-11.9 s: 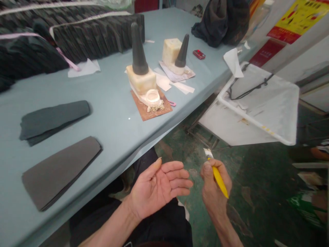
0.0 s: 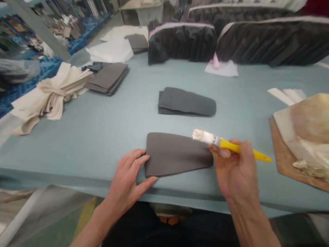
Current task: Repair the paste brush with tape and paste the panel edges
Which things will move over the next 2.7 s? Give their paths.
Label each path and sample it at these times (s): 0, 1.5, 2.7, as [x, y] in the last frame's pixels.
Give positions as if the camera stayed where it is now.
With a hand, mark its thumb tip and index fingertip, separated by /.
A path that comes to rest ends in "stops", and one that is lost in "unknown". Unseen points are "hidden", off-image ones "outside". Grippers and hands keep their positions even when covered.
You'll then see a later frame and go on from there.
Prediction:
yellow-handled paste brush: [230, 146] [231, 149] [191, 169]
right hand: [250, 140]/[230, 142] [249, 142]/[230, 146] [192, 159]/[185, 167]

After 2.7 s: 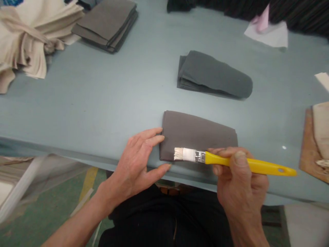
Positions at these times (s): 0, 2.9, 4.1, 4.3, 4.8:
yellow-handled paste brush: [231, 161] [315, 134] [301, 70] [295, 71] [299, 67]
stack of gray-brown fabric panels: [198, 139] [197, 135] [211, 114] stops
dark charcoal fabric panels: [216, 74] [216, 74] [221, 76] [221, 72] [223, 70]
left hand: [167, 161]/[165, 140] [175, 136]/[177, 118] [211, 73]/[210, 77] [211, 67]/[207, 75] [212, 62]/[207, 75]
right hand: [239, 150]/[218, 157] outside/[308, 139] [297, 65]/[286, 63] [289, 70]/[282, 65] [289, 70]/[294, 57]

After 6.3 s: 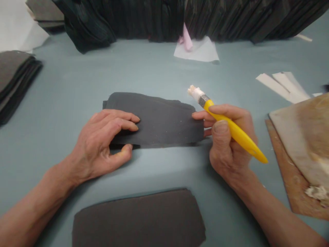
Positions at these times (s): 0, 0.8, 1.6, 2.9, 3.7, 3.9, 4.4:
yellow-handled paste brush: [225, 122] [220, 119] [221, 122] [231, 124] [227, 120] [225, 117] [219, 117]
stack of gray-brown fabric panels: [139, 223] [139, 223] [139, 223] [139, 223] [159, 229] [161, 231] [156, 238]
dark charcoal fabric panels: [157, 121] [158, 127] [160, 127] [178, 144] [175, 139] [171, 136] [163, 131]
left hand: [132, 143]/[137, 132] [133, 140]/[136, 135] [136, 143]/[136, 135] outside/[137, 176] outside/[155, 208] outside/[162, 213] outside/[158, 214]
right hand: [216, 121]/[209, 109] [216, 124]/[207, 108] [214, 125]/[206, 111] [221, 123]/[213, 124] [215, 119]/[210, 118] [212, 117]/[210, 114] [204, 122]/[205, 115]

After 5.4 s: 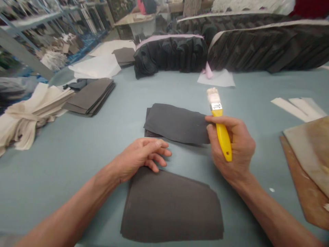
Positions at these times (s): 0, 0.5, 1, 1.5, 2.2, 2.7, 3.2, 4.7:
yellow-handled paste brush: [220, 123] [215, 116] [219, 127] [213, 115] [212, 109] [206, 116] [205, 138] [213, 121]
dark charcoal fabric panels: [178, 125] [173, 125] [160, 128] [172, 121] [175, 121] [173, 124] [169, 148] [176, 138]
left hand: [170, 141]/[170, 149] [166, 117]/[172, 126] [142, 112]/[139, 114] [153, 115]/[145, 122] [155, 115]/[148, 111] [154, 119]/[151, 117] [146, 141]/[145, 136] [161, 156]/[166, 131]
right hand: [209, 128]/[209, 121] [199, 118]/[199, 109] [202, 134]/[205, 123] [205, 120]/[205, 113] [200, 115]/[205, 106] [197, 121]/[199, 114] [196, 141]/[197, 134] [202, 123]/[202, 118]

